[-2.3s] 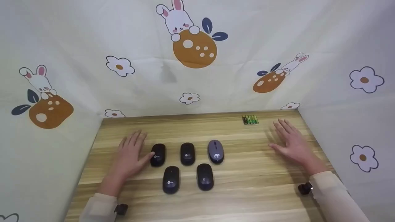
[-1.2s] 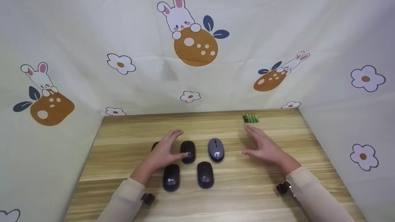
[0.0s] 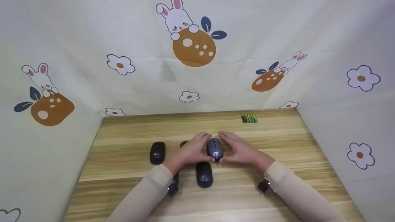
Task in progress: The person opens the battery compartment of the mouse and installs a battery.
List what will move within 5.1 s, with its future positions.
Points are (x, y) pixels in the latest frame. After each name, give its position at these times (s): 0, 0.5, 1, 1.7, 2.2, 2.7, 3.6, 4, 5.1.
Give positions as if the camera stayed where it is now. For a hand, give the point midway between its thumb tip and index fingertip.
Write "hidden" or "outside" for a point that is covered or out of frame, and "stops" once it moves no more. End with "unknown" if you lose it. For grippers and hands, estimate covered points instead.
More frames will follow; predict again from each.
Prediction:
right hand: (217, 149) (214, 150) (214, 152) (214, 150) (214, 149) (212, 150) (210, 155) (211, 155) (212, 152)

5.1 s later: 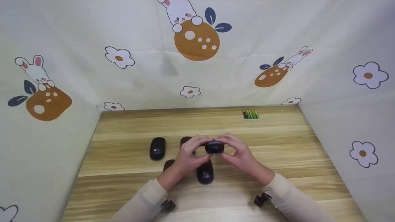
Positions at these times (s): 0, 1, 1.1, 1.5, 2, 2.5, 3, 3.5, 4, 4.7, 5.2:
black battery cover: hidden (214, 141) (214, 141) (214, 142) (215, 142) (215, 138) (218, 134) (224, 131) (234, 127) (252, 121) (257, 122)
right hand: (213, 149) (212, 145) (212, 145) (212, 145) (213, 145) (213, 142) (217, 137) (222, 133) (234, 129) (250, 123) (255, 123)

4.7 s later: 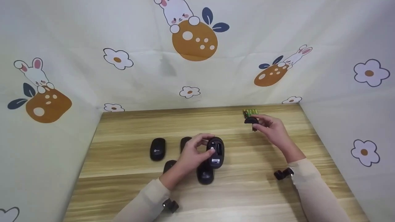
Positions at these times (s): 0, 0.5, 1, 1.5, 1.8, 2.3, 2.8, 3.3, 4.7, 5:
black battery cover: (252, 121) (257, 121) (259, 122) stops
right hand: (250, 123) (255, 123) (256, 124) (257, 125) (257, 125) (257, 126) (259, 123) (256, 116) (258, 115) (261, 114)

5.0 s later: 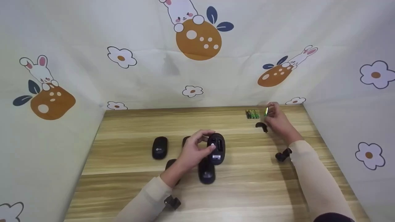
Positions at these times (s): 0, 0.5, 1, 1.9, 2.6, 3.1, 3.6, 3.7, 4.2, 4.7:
green AA battery: (267, 112) (263, 114) (249, 119) (228, 135) (223, 145) stops
right hand: (264, 114) (258, 116) (247, 121) (227, 134) (220, 143) (220, 144) (221, 145) (220, 144) (220, 140) (221, 140)

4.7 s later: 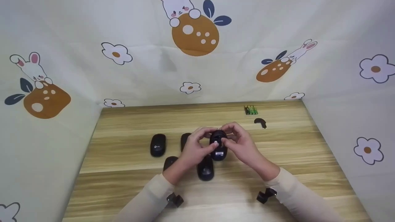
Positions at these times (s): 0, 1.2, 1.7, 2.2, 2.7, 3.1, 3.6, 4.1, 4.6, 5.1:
gray wireless mouse: (218, 146) (219, 144) (221, 142) (225, 141) (229, 137) (234, 133) (242, 128) (248, 126) stops
green AA battery: (222, 141) (222, 139) (224, 137) (228, 136) (232, 133) (237, 129) (244, 124) (249, 122) (252, 121) (252, 122)
left hand: (215, 138) (214, 135) (218, 141) (220, 143) (222, 139) (228, 135) (237, 130) (243, 129) stops
right hand: (219, 137) (218, 146) (220, 144) (224, 143) (228, 139) (233, 135) (241, 130) (245, 129) stops

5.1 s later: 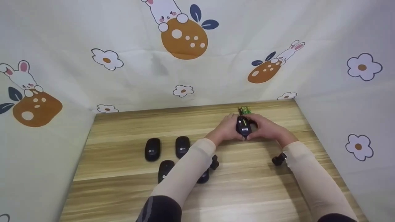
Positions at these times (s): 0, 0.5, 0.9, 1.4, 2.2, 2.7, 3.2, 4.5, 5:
left hand: (240, 129) (240, 129) (240, 129) (236, 127) (219, 140) (203, 152) (195, 161) (196, 171) (198, 171)
right hand: (242, 129) (242, 129) (242, 129) (242, 128) (230, 141) (219, 152) (210, 160) (200, 170) (199, 172)

